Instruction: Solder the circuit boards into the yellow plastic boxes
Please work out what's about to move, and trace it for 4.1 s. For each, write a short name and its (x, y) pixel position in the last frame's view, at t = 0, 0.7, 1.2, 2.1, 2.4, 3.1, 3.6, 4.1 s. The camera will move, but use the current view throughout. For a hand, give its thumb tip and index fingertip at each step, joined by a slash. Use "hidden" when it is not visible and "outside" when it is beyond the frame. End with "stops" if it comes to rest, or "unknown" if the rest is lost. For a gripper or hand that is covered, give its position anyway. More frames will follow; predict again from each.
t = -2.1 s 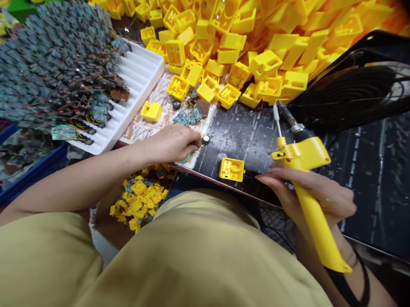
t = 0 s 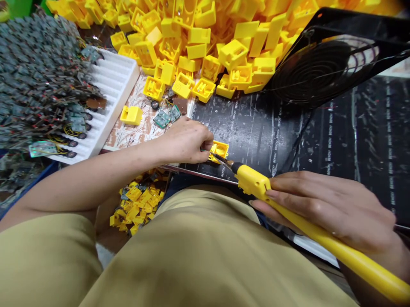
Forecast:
yellow soldering gun: (272, 198) (302, 175) (326, 156) (269, 189) (280, 187) (292, 141) (240, 148) (214, 63)
yellow plastic box: (218, 152) (218, 152) (218, 152) (218, 152) (218, 152) (218, 152) (216, 164) (219, 168)
left hand: (205, 151)/(202, 153) (206, 152)/(203, 151) (203, 143)/(203, 145) (207, 145)/(203, 146) (206, 145)/(202, 145) (183, 109)/(183, 107) (150, 78)/(149, 71) (169, 131)/(173, 134)

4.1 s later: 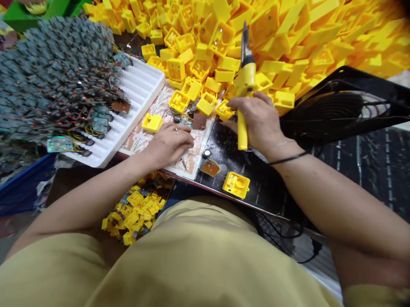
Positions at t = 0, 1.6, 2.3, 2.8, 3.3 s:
yellow soldering gun: (244, 90) (353, 214) (342, 215) (318, 224) hidden
yellow plastic box: (225, 111) (249, 167) stops
left hand: (190, 144)/(191, 146) (231, 162)/(232, 165) (230, 163)/(230, 166) (234, 164)/(230, 166) (234, 165)/(230, 166)
right hand: (224, 118)/(227, 108) (338, 219)/(379, 203) (332, 222)/(351, 207) (311, 224)/(315, 227) unknown

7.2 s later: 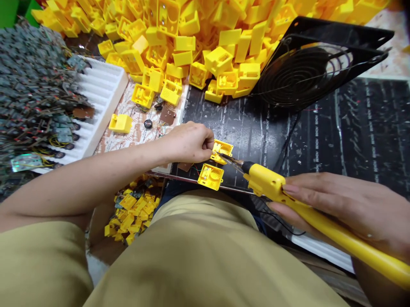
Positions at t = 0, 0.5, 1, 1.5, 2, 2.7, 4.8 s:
yellow soldering gun: (281, 191) (272, 186) (253, 156) (239, 134) (245, 132) (243, 135) hidden
left hand: (205, 152)/(205, 154) (206, 153)/(205, 154) (205, 152)/(205, 154) (206, 151)/(204, 151) (200, 156)/(203, 158) (198, 146)/(194, 153) (210, 143)/(208, 142)
right hand: (282, 202)/(282, 195) (269, 199)/(273, 198) unknown

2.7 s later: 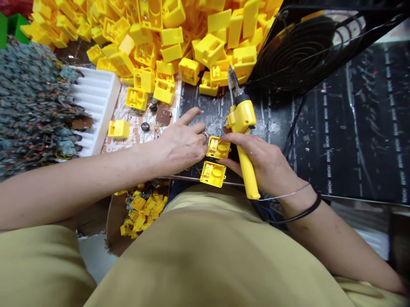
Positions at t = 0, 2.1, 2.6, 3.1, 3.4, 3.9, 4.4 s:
yellow soldering gun: (242, 128) hidden hidden (200, 67) (162, 65) (242, 135) (268, 137)
yellow plastic box: (213, 174) (213, 174) (218, 182) hidden hidden hidden hidden
yellow plastic box: (164, 90) (164, 90) (164, 90) (164, 90) (167, 93) (215, 152) (232, 155)
brown-backed circuit board: (163, 116) (163, 116) (163, 116) (163, 116) (169, 116) (183, 117) (137, 128)
left hand: (197, 144)/(194, 151) (209, 140)/(207, 138) (217, 185)/(233, 167) unknown

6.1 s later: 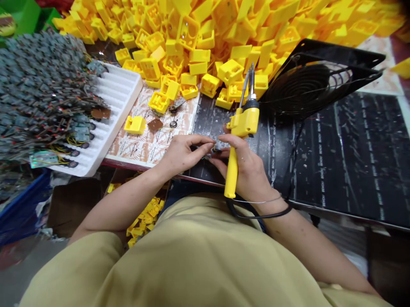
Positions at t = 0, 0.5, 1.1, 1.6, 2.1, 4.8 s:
yellow soldering gun: (241, 130) (253, 131) (269, 140) (283, 152) (291, 193) hidden
yellow plastic box: hidden (238, 159) (226, 159) (219, 163) stops
small green circuit board: (217, 149) (198, 164) hidden hidden hidden hidden
left hand: (214, 146)/(215, 145) (213, 152)/(207, 153) (211, 158)/(211, 159) (203, 158)/(203, 160) (204, 163)/(206, 165) (201, 158)/(203, 162)
right hand: (213, 160)/(217, 140) (224, 162)/(231, 140) (226, 171)/(238, 149) (243, 176)/(250, 161) (284, 207)/(286, 189) unknown

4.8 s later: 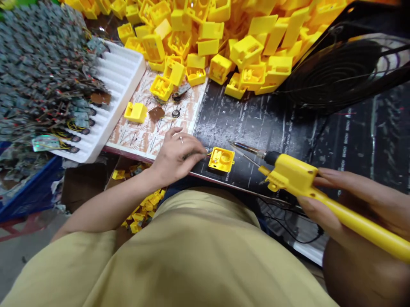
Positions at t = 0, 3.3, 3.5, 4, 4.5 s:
small green circuit board: hidden (163, 97) (167, 98) (179, 107) (179, 107)
left hand: (202, 153)/(204, 157) (150, 102)/(158, 96) (158, 96)/(162, 97) (200, 137)/(199, 138) (208, 143)/(208, 144)

